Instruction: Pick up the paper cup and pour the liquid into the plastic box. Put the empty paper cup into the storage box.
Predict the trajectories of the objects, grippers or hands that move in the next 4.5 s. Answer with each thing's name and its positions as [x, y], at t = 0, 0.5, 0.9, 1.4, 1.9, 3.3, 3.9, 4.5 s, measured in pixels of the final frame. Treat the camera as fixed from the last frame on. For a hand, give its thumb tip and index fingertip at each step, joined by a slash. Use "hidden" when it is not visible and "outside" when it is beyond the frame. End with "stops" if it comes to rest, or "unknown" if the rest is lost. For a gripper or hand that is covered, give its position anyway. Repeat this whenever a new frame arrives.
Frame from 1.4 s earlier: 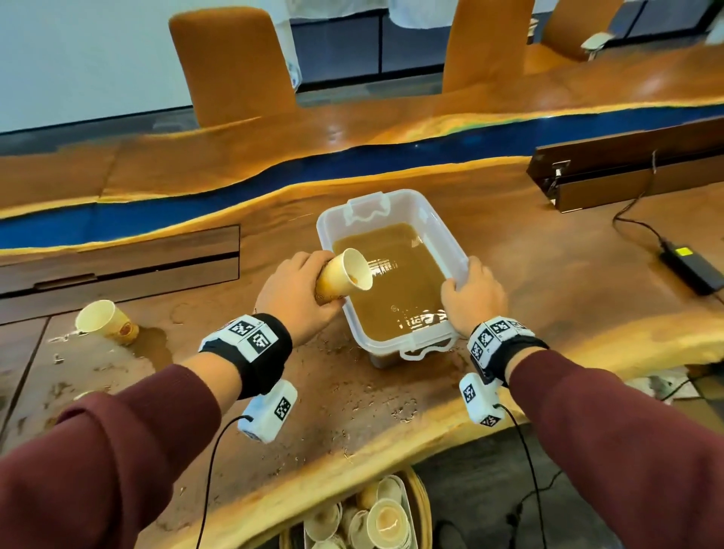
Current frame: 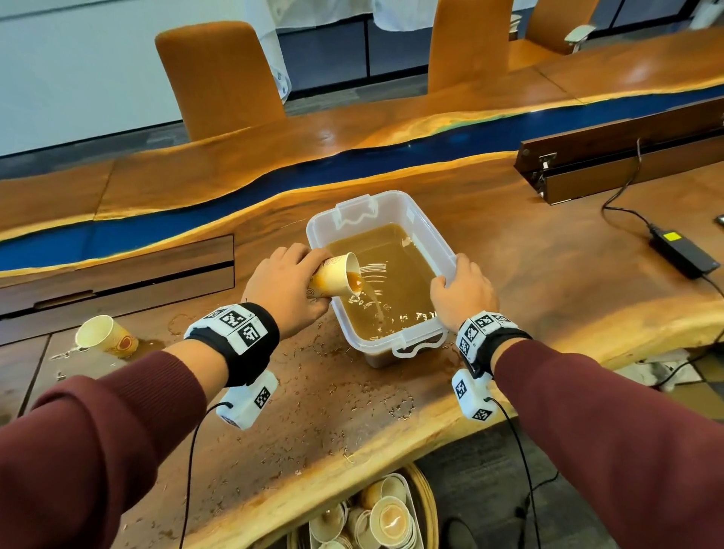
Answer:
yellow paper cup: [337, 276] [342, 273] [351, 272] [369, 280] [355, 280] [364, 481] [387, 519] [388, 518]
left hand: [328, 300]/[327, 258] [332, 296]/[333, 253] [341, 293]/[346, 249] [337, 295]/[361, 255] [341, 307]/[344, 265] [372, 519]/[357, 472] [393, 548]/[370, 533] [144, 387]/[145, 383]
right hand: [443, 277]/[459, 258] [443, 277]/[458, 259] [444, 276]/[457, 258] [443, 276]/[458, 257] [444, 275]/[458, 257] [371, 458]/[371, 478] [386, 478]/[400, 494] [164, 335]/[161, 342]

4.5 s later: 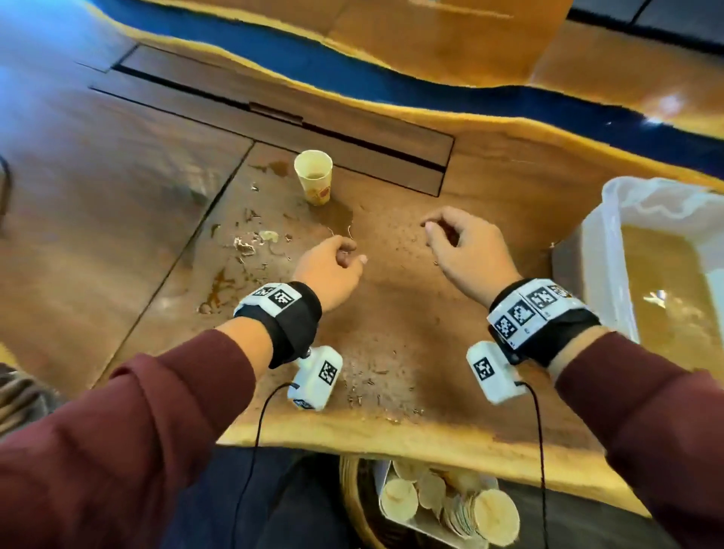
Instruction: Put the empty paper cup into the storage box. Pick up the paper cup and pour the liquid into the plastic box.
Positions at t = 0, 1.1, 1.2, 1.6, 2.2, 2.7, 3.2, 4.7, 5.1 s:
yellow paper cup: [315, 177] [325, 191] [328, 193] [400, 208] [644, 278] [672, 284] [687, 280] [662, 313] [580, 368]
left hand: [361, 256]/[357, 251] [326, 207]/[321, 189] [331, 213]/[322, 191] [409, 238]/[398, 199] [654, 321]/[650, 268] [646, 318]/[683, 266] [655, 302]/[705, 253] [664, 358]/[660, 300] [609, 416]/[569, 347]
right hand: [431, 222]/[419, 226] [330, 199]/[330, 192] [333, 203]/[335, 198] [408, 227]/[413, 216] outside outside outside outside [655, 367]/[635, 372]

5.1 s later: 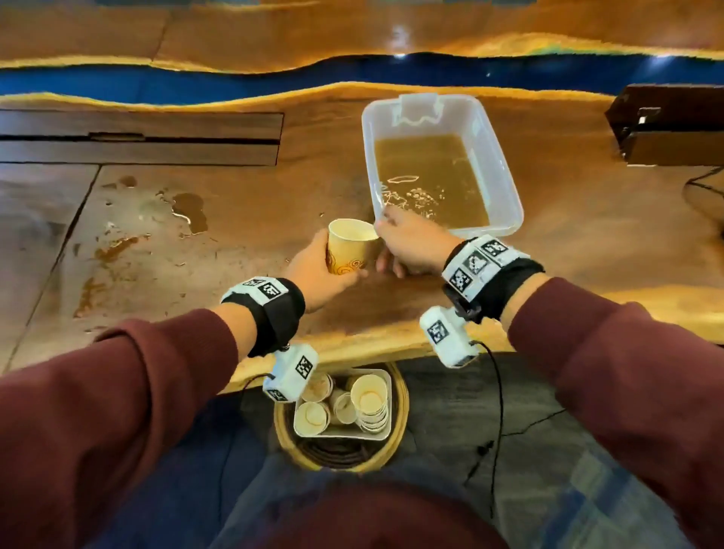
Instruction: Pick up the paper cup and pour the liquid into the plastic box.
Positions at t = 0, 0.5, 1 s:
yellow paper cup: [350, 246] [324, 360] [298, 411]
left hand: [368, 270]/[343, 234] [331, 389]/[320, 350] [306, 440]/[300, 409]
right hand: [381, 222]/[382, 234] [337, 345]/[336, 343] [311, 404]/[312, 402]

